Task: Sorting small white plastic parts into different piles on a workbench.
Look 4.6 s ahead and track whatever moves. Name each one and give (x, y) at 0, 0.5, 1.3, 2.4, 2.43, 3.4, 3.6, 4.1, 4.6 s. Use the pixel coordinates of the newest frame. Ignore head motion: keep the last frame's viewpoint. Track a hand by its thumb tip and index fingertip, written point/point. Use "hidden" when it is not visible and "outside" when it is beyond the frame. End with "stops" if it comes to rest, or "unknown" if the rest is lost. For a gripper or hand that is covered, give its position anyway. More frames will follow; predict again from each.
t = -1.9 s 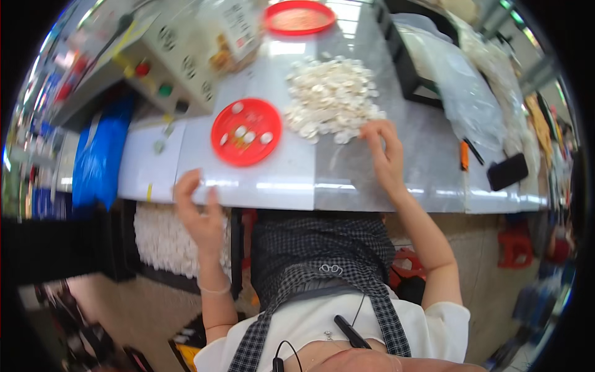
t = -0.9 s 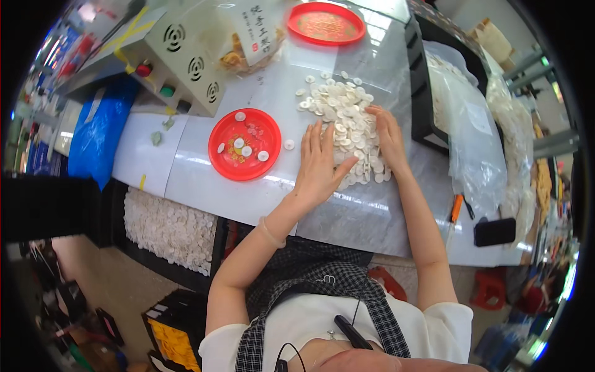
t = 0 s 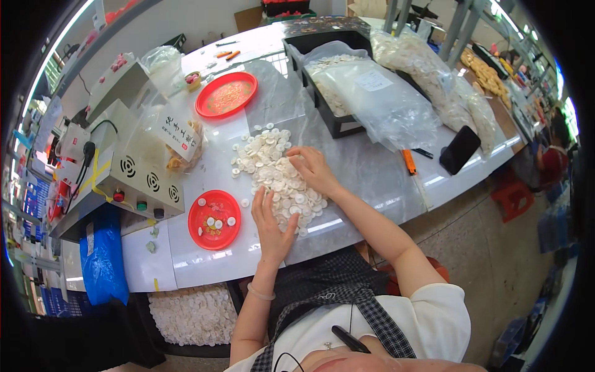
pile of white plastic discs: (277, 175) (288, 182) (290, 200) stops
white plastic disc: hidden hidden (291, 243) (287, 252) (287, 253) (280, 270) stops
white plastic disc: hidden hidden hidden (322, 232) (323, 232) (297, 261) (293, 261) (283, 257) (280, 262)
white plastic disc: hidden hidden hidden hidden hidden (288, 240) (288, 241) (290, 252) (288, 258)
left hand: (296, 215)/(271, 192) (300, 218)/(280, 193) (290, 253)/(282, 246) (296, 254)/(278, 248) (296, 256)/(276, 249) (305, 268)/(293, 256) (300, 267)/(288, 256) (299, 257)/(291, 244) (295, 263)/(288, 248)
right hand: (293, 159)/(291, 157) (325, 209)/(329, 205) (317, 255)/(310, 238) (326, 234)/(326, 230) (326, 233)/(326, 229) (302, 248)/(302, 238) (296, 246)/(294, 239) (300, 253)/(298, 250) (309, 248)/(310, 242)

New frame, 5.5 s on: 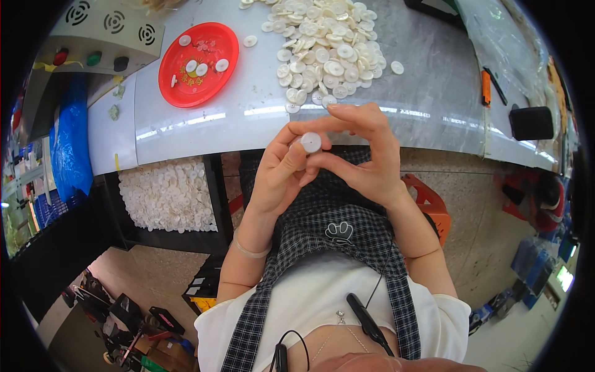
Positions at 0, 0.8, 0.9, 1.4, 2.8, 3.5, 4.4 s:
white plastic disc: (311, 142) (295, 146) hidden hidden hidden hidden hidden
handful of white plastic discs: hidden (294, 150) (295, 152) (286, 152) (306, 157) (295, 154) (283, 126)
left hand: (294, 146)/(315, 130) (308, 149)/(308, 138) (329, 154)/(319, 134) (321, 153)/(309, 130) (307, 142)/(319, 130) (270, 138)/(307, 123) (298, 120)/(306, 110)
right hand: (319, 152)/(331, 109) (344, 115)/(344, 109) (344, 116)/(347, 108) (333, 127)/(332, 114) (327, 155)/(344, 116) (347, 122)/(346, 113) (342, 113)/(346, 98)

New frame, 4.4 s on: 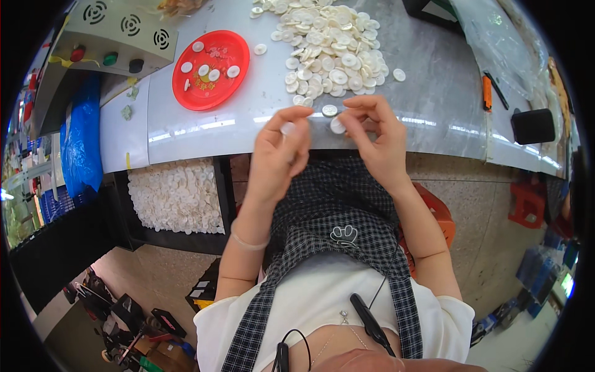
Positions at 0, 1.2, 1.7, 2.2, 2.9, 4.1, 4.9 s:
handful of white plastic discs: (289, 130) (282, 152) (281, 154) (299, 161) (291, 157) (312, 165) (296, 164)
left hand: (303, 125)/(311, 115) (302, 154)/(295, 133) (292, 158)/(295, 134) (330, 166)/(322, 144) (323, 159)/(312, 134) (308, 140)/(335, 136) (285, 137)/(292, 146)
right hand: (345, 118)/(348, 104) (312, 132)/(306, 119) (333, 132)/(331, 121) (338, 147)/(343, 129) (330, 132)/(336, 117) (326, 161)/(345, 107) (335, 128)/(336, 118)

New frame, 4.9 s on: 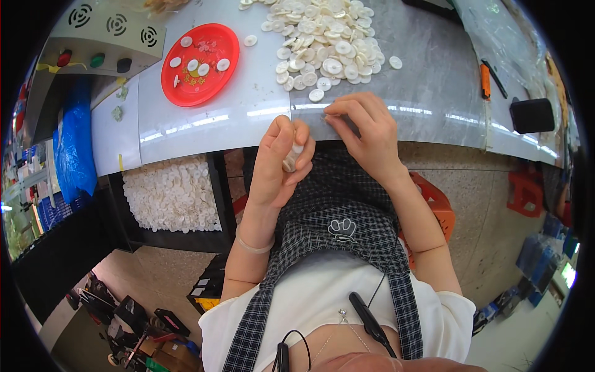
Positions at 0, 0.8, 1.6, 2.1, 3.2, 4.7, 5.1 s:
handful of white plastic discs: (293, 156) (285, 147) (308, 158) (300, 154) (296, 142) (286, 141) (167, 201)
left hand: (281, 129)/(288, 138) (321, 149)/(309, 127) (292, 131)/(337, 134) (292, 132)/(322, 118) (327, 144)/(319, 122) (304, 147)/(298, 123) (156, 191)/(148, 182)
right hand: (333, 118)/(333, 108) (327, 124)/(320, 111) (327, 143)/(332, 93) (337, 119)/(336, 110) (337, 125)/(331, 115) (342, 99)/(340, 85) (347, 101)/(346, 92)

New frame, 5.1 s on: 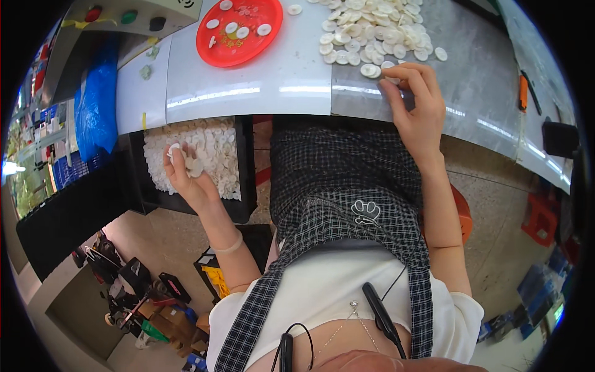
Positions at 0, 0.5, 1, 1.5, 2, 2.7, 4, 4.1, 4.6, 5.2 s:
white plastic disc: (391, 80) (353, 118) (378, 157) (349, 143) (329, 150) (355, 159) (355, 151) (354, 150) (361, 150) (366, 164)
white plastic disc: hidden hidden hidden (407, 81) (407, 81) (407, 81) (361, 140) (360, 139) (360, 136) (368, 144)
left hand: (178, 150)/(170, 141) (360, 138)/(343, 101) (375, 142)/(382, 131) (348, 145)/(362, 139) (329, 150)/(339, 148) (362, 171)/(370, 147) (352, 124)/(383, 129) (350, 123)/(382, 127) (322, 107)/(385, 113) (376, 172)/(394, 112)
right hand: (389, 83)/(390, 73) (360, 114)/(370, 94) (420, 73)/(427, 55) (414, 92)/(414, 75) (429, 139)/(430, 143) (412, 145)/(409, 144) (400, 132)/(417, 99) (406, 120)/(421, 94) (420, 103)/(424, 91) (421, 104)/(424, 90)

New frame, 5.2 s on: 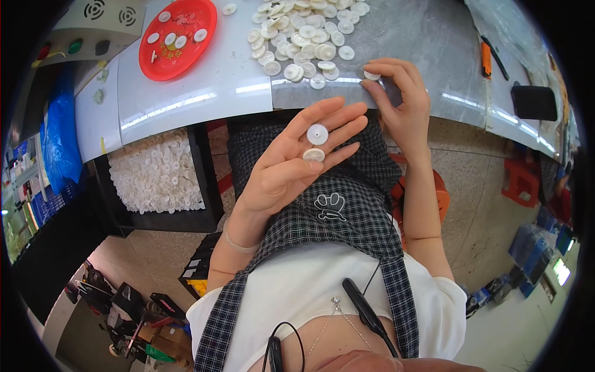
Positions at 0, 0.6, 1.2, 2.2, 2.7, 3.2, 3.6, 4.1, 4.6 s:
white plastic disc: (313, 155) (305, 145) (311, 149) hidden hidden hidden hidden hidden hidden
white plastic disc: (372, 74) (371, 87) (324, 127) (159, 50) (149, 49) stops
white plastic disc: (318, 82) (318, 82) (318, 82) (317, 80) (315, 82) (314, 133) (308, 129) (301, 144) (292, 143)
white plastic disc: hidden hidden hidden hidden (319, 61) (319, 61) (323, 63) (307, 130) (297, 123)
left hand: (324, 162)/(337, 96) (300, 151)/(334, 98) (296, 119)/(336, 118) (161, 53)/(165, 44) (292, 118)/(304, 112) (297, 117)/(332, 123) (287, 116)/(327, 122) (289, 117)/(323, 124) (277, 114)/(313, 116)
right hand: (370, 83)/(372, 68) (362, 103)/(382, 68) (326, 142)/(334, 91) (333, 84)/(335, 74) (321, 103)/(323, 78) (321, 119)/(321, 107) (325, 65)/(327, 58) (317, 122)/(316, 117) (312, 84)/(316, 72)

